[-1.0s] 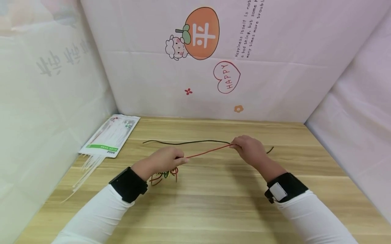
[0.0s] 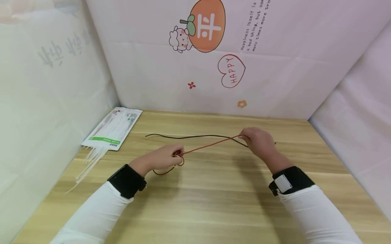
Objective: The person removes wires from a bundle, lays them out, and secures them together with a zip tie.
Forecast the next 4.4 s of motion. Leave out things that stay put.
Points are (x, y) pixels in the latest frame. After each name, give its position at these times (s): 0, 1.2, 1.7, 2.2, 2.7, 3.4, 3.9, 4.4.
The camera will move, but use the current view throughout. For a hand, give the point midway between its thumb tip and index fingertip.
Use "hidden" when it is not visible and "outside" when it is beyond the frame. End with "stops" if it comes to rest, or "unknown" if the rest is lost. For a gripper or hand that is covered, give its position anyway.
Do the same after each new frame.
tangled bundle of colored wires: (176, 159) (178, 151) (174, 151) (172, 156) (170, 156) (170, 160) (170, 159) (166, 153)
red wire: (211, 144) (215, 142) (217, 143) (222, 143) (221, 144) (224, 145) (226, 142) (222, 141)
left hand: (185, 160) (185, 149) (181, 153) (180, 158) (180, 160) (182, 158) (176, 157) (174, 153)
right hand: (244, 138) (249, 139) (255, 138) (263, 135) (266, 135) (274, 133) (277, 132) (273, 135)

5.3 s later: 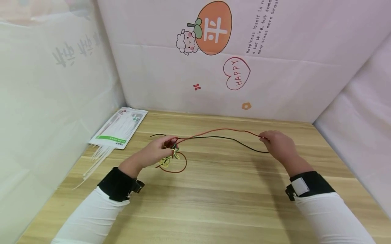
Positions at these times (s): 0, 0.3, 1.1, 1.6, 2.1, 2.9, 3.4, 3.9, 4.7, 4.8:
tangled bundle of colored wires: (171, 155) (172, 153) (183, 151) (190, 145) (195, 145) (195, 148) (196, 149) (200, 154) (193, 150) (192, 150)
red wire: (220, 129) (220, 137) (216, 143) (207, 134) (207, 133) (206, 139) (218, 171) (212, 172) (212, 145) (211, 144)
left hand: (179, 148) (180, 153) (192, 150) (198, 147) (201, 146) (202, 146) (203, 144) (212, 150) (206, 150) (204, 143)
right hand: (264, 139) (266, 141) (233, 138) (199, 154) (202, 151) (207, 141) (211, 143) (213, 146) (216, 148) (217, 148)

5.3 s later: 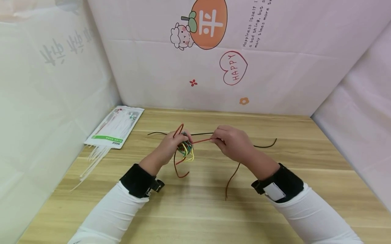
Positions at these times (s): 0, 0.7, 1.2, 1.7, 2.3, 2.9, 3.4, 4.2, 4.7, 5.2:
tangled bundle of colored wires: (185, 148) (183, 143) (180, 143) (185, 149) (191, 148) (194, 152) (194, 155) stops
red wire: (205, 140) (207, 141) (207, 142) (214, 139) (217, 144) (196, 187) (179, 193) (174, 188) (178, 178) (206, 143)
left hand: (194, 139) (188, 134) (184, 133) (189, 140) (201, 146) (204, 151) (207, 150) (208, 148) (202, 154) (206, 152)
right hand: (216, 142) (218, 144) (219, 146) (227, 140) (224, 143) (205, 146) (203, 154) (208, 153) (210, 150) (212, 145)

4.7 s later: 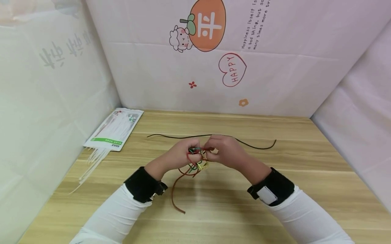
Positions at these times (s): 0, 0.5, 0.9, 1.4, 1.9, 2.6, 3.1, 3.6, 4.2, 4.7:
tangled bundle of colored wires: (196, 159) (196, 156) (195, 156) (192, 160) (190, 162) (186, 160) (184, 167) (188, 163) (184, 163) (177, 164)
red wire: (177, 180) (205, 145) (206, 143) (214, 142) (215, 146) (224, 153) (219, 164) (213, 163) (208, 143) (214, 139)
left hand: (201, 156) (205, 153) (207, 153) (200, 159) (197, 161) (193, 160) (192, 161) (196, 160) (193, 159) (187, 159)
right hand: (209, 152) (211, 146) (210, 145) (227, 135) (230, 136) (238, 134) (234, 148) (212, 148) (223, 139) (239, 131)

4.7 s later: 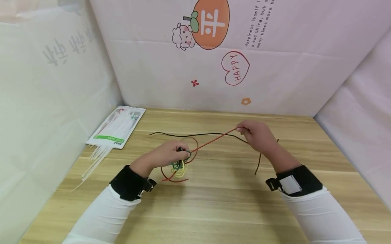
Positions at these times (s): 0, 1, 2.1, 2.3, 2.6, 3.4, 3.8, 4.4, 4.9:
tangled bundle of colored wires: (179, 163) (146, 156) (108, 150) (101, 149) (98, 150) (114, 157) stops
red wire: (217, 138) (208, 135) (192, 140) (192, 142) (192, 144) (212, 144) (221, 134) (224, 129) (226, 136)
left hand: (190, 158) (159, 153) (142, 153) (135, 154) (132, 153) (125, 144) (126, 131) (134, 124) (144, 133)
right hand: (242, 130) (258, 126) (240, 136) (242, 138) (243, 142) (296, 143) (306, 143) (299, 142) (297, 147)

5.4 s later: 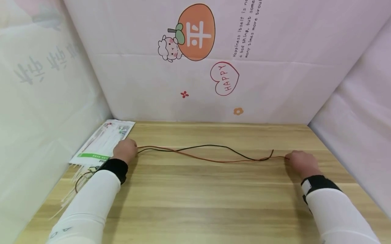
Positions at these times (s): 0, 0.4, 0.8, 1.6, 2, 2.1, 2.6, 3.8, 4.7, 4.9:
tangled bundle of colored wires: (90, 172) (90, 172) (90, 172) (120, 164) (161, 156) (168, 156) (167, 157) (162, 175) hidden hidden
red wire: (211, 161) (200, 169) stops
red wire: hidden hidden hidden (124, 179) (164, 173) (171, 174) (186, 171) (190, 166) (162, 166) (154, 166)
left hand: (139, 149) (130, 143) (107, 170) (127, 163) (168, 154) (176, 155) (178, 158) (172, 175) (129, 171) (121, 172)
right hand: (292, 160) (298, 148) (284, 154) (245, 154) (205, 164) (197, 167) (202, 166) (218, 161) (200, 166) (195, 166)

